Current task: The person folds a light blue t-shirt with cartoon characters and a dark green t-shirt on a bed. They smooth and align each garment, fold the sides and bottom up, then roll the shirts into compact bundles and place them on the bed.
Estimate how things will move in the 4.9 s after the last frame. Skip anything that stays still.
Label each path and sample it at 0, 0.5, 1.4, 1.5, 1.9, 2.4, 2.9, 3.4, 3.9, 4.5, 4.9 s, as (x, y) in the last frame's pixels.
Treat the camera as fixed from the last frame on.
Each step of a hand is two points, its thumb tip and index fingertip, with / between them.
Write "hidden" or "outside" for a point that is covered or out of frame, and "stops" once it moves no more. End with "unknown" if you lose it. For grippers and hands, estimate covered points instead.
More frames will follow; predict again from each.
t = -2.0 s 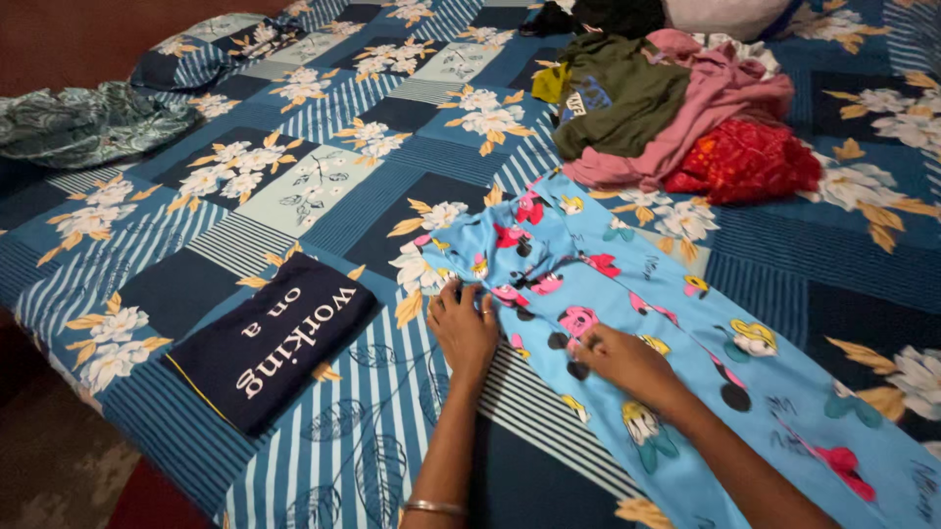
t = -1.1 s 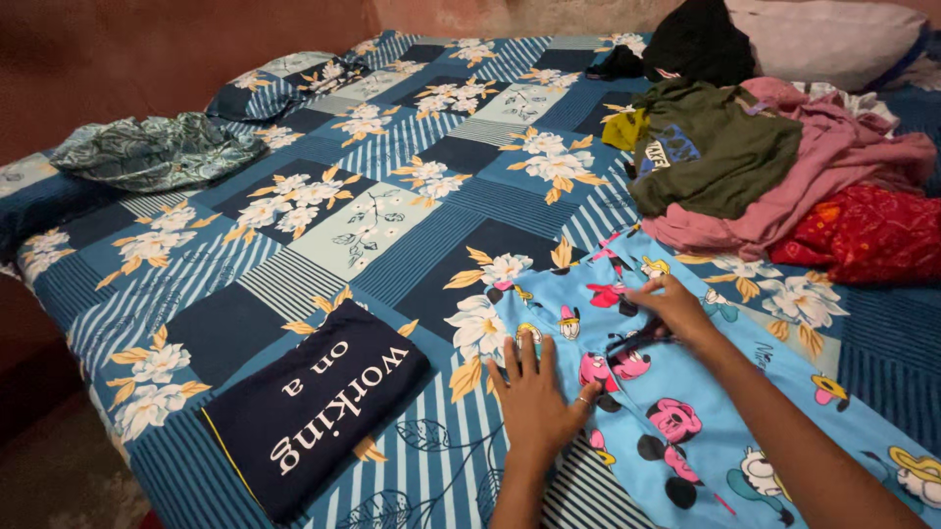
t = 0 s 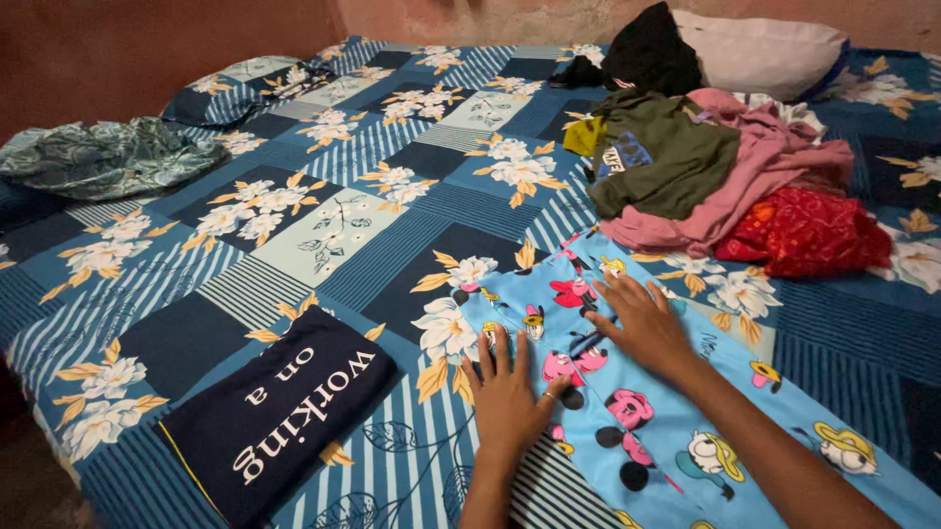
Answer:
light blue cartoon t-shirt: (669, 404) (662, 400) (667, 376) (665, 364) (667, 364) (655, 401) (656, 396) (668, 398) (664, 398) (673, 405) (667, 412)
left hand: (573, 377)/(520, 330) (560, 370)/(527, 332) (551, 363)/(533, 330) (550, 367)/(533, 350) (519, 358)/(492, 315) (554, 367)/(539, 329) (559, 369)/(539, 337) (562, 369)/(542, 336) (559, 367)/(554, 332) (593, 362)/(572, 320) (571, 382)/(579, 373)
right hand: (590, 323)/(598, 282) (576, 317)/(598, 280) (570, 327)/(541, 290) (562, 350)/(533, 307) (543, 363)/(536, 347) (585, 363)/(562, 328) (619, 281)/(621, 284) (633, 305)/(653, 290) (636, 299)/(650, 282) (652, 342)/(633, 321) (626, 352)/(619, 324)

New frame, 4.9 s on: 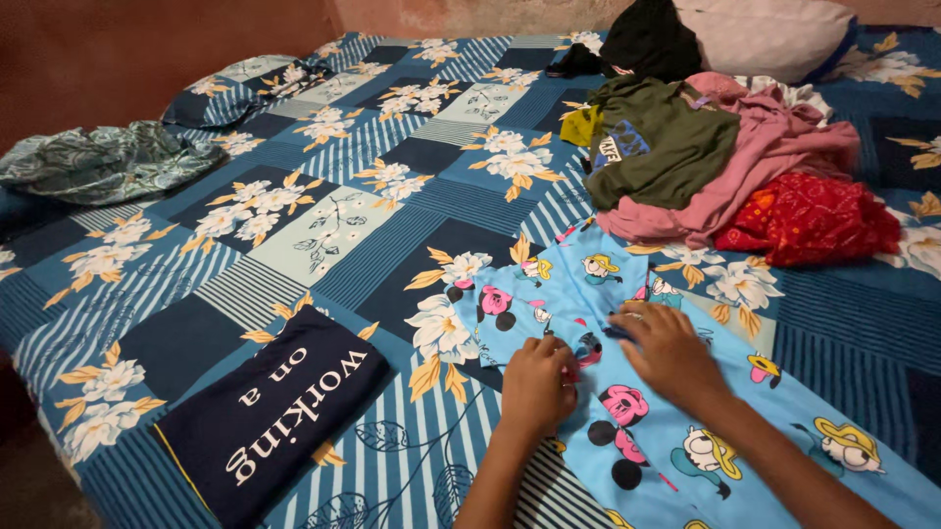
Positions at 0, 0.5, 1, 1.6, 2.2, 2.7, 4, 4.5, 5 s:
light blue cartoon t-shirt: (662, 411) (676, 378) (693, 396) (694, 403) (680, 399) (650, 412) (670, 402) (726, 471) (788, 500)
left hand: (563, 382)/(572, 373) (491, 331)/(481, 332) (485, 341)/(461, 348) (487, 345)/(476, 354) (522, 339)/(506, 300) (549, 359)/(523, 317) (522, 336)/(466, 309) (660, 463)/(601, 398) outside
right hand: (620, 350)/(613, 321) (580, 355)/(566, 344) (608, 377)/(593, 368) (583, 373)/(582, 349) (600, 363)/(583, 357) (609, 320)/(616, 296) (630, 309)/(645, 272) (756, 438)/(786, 388) outside

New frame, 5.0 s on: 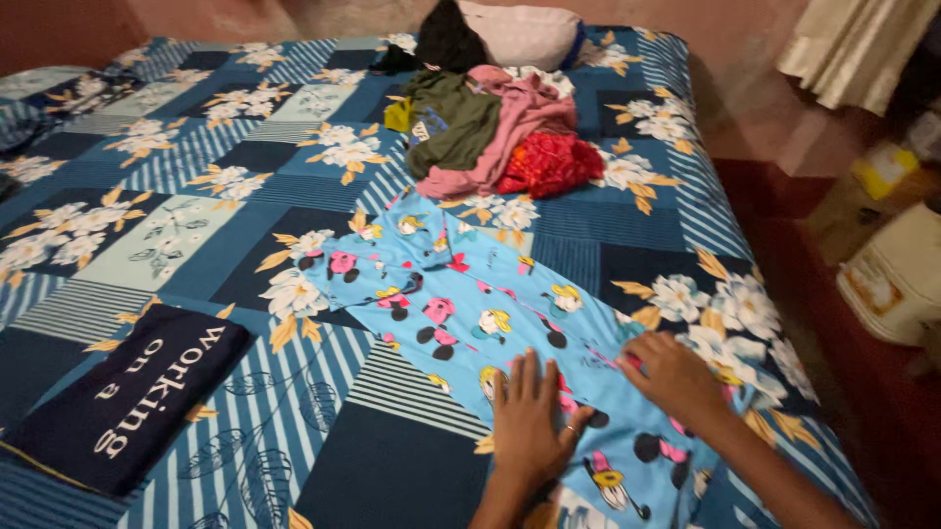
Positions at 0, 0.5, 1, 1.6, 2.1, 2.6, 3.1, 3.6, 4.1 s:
light blue cartoon t-shirt: (515, 331) (528, 327) (530, 331) (523, 335) (460, 308) (448, 293) (443, 299) (437, 297) (443, 305)
left hand: (590, 411)/(545, 360) (650, 507)/(622, 426) (682, 503)/(682, 479) (598, 487)/(613, 427) (436, 371)/(460, 363) (418, 354)/(412, 351) (422, 351)/(381, 334) (478, 406)/(442, 352) (469, 430)/(468, 388)
right hand: (622, 368)/(628, 359) (709, 372)/(712, 354) (683, 414)/(691, 407) (725, 385)/(678, 365) (565, 268)/(553, 271) (518, 260)/(506, 259) (512, 266)/(506, 253) (570, 297)/(550, 274) (578, 315)/(555, 297)

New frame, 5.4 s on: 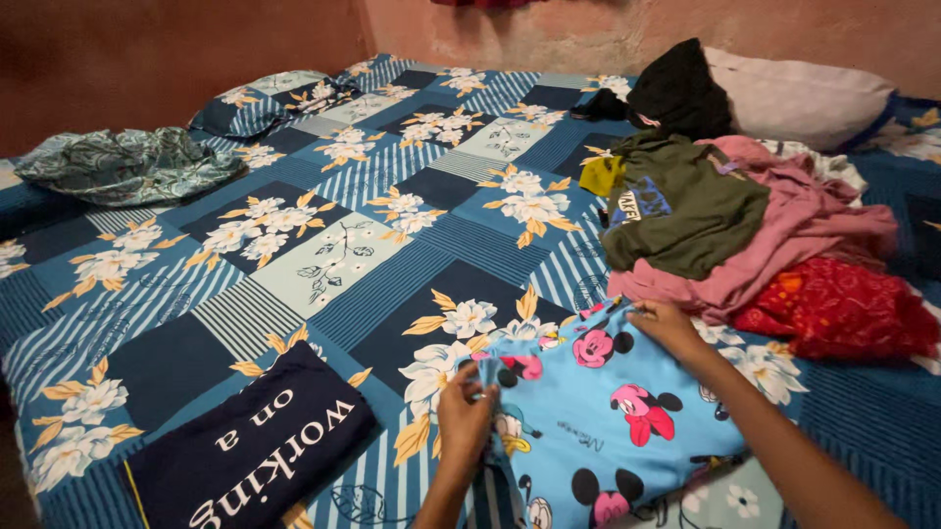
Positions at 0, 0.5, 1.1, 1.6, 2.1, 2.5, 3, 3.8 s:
light blue cartoon t-shirt: (595, 411) (590, 400) (579, 398) (610, 520) outside outside outside outside
left hand: (496, 384)/(477, 358) (475, 385)/(439, 365) (533, 484)/(500, 456) outside outside outside outside outside/(457, 502)
right hand: (628, 317)/(625, 316) (650, 311)/(649, 309) (689, 402)/(704, 386) outside outside outside outside (673, 524)/(696, 464)

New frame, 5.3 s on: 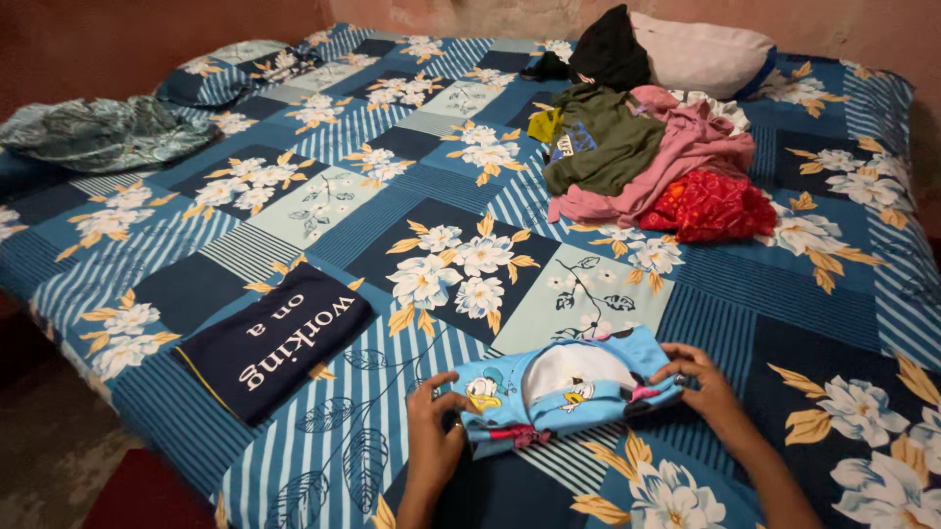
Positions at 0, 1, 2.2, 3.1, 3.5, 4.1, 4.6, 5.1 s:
light blue cartoon t-shirt: (563, 386) (568, 387) (577, 390) (573, 381) (578, 369) (556, 330) (474, 305) (340, 314)
left hand: (455, 425)/(471, 410) (519, 461)/(504, 392) (572, 400)/(565, 357) (507, 373)/(473, 382) (493, 360)/(492, 365) (441, 334)/(454, 331) (326, 325)/(347, 320) (179, 363)/(194, 349)
right hand: (678, 394)/(656, 378) (671, 417)/(641, 366) (579, 406)/(574, 358) (649, 368)/(680, 374) (668, 354)/(660, 351) (638, 315)/(632, 309) (516, 273)/(512, 268) (364, 250)/(362, 246)

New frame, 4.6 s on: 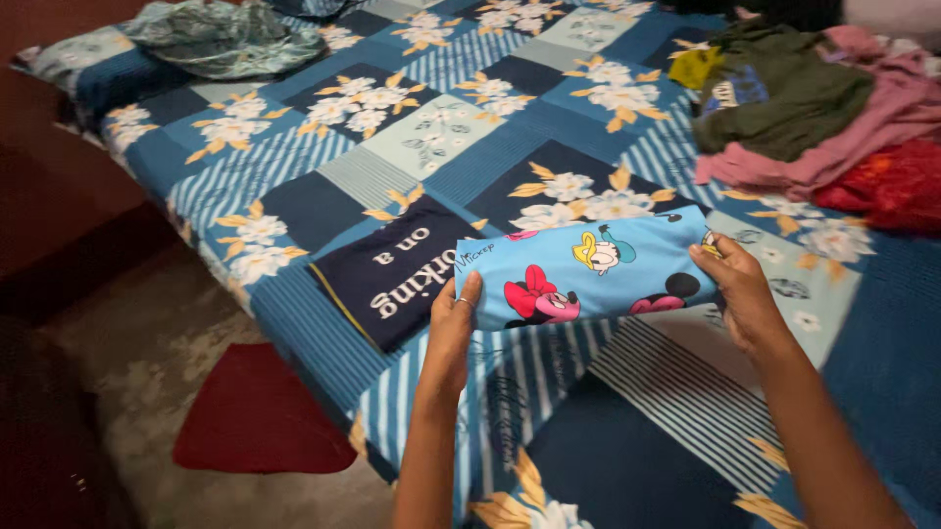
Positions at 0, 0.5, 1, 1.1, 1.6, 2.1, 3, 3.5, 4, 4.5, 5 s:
light blue cartoon t-shirt: (585, 269) (440, 257) (431, 278) (423, 273) (413, 275) (412, 276) (361, 264) stops
dark green t-shirt: (779, 91) (779, 91) (779, 91) (779, 91) (779, 91) (779, 91) (779, 91) (779, 91) (779, 91) (749, 111) (748, 110)
left hand: (474, 275)/(489, 271) (320, 289)/(329, 276) (319, 280)/(311, 285) (306, 278)/(302, 278) (359, 269)/(331, 237) (394, 269)/(374, 242) (599, 229)/(595, 186) (786, 246)/(799, 193) (836, 159)/(840, 126) (789, 155)/(773, 120) (765, 133)/(764, 129)
right hand: (693, 248)/(684, 241) (500, 195)/(496, 190) (464, 219)/(468, 209) (462, 211)/(464, 199) (406, 246)/(402, 204) (409, 266)/(405, 232) (608, 233)/(607, 194) (806, 241)/(813, 200) (845, 158)/(849, 126) (794, 157)/(811, 120) (784, 145)/(812, 116)

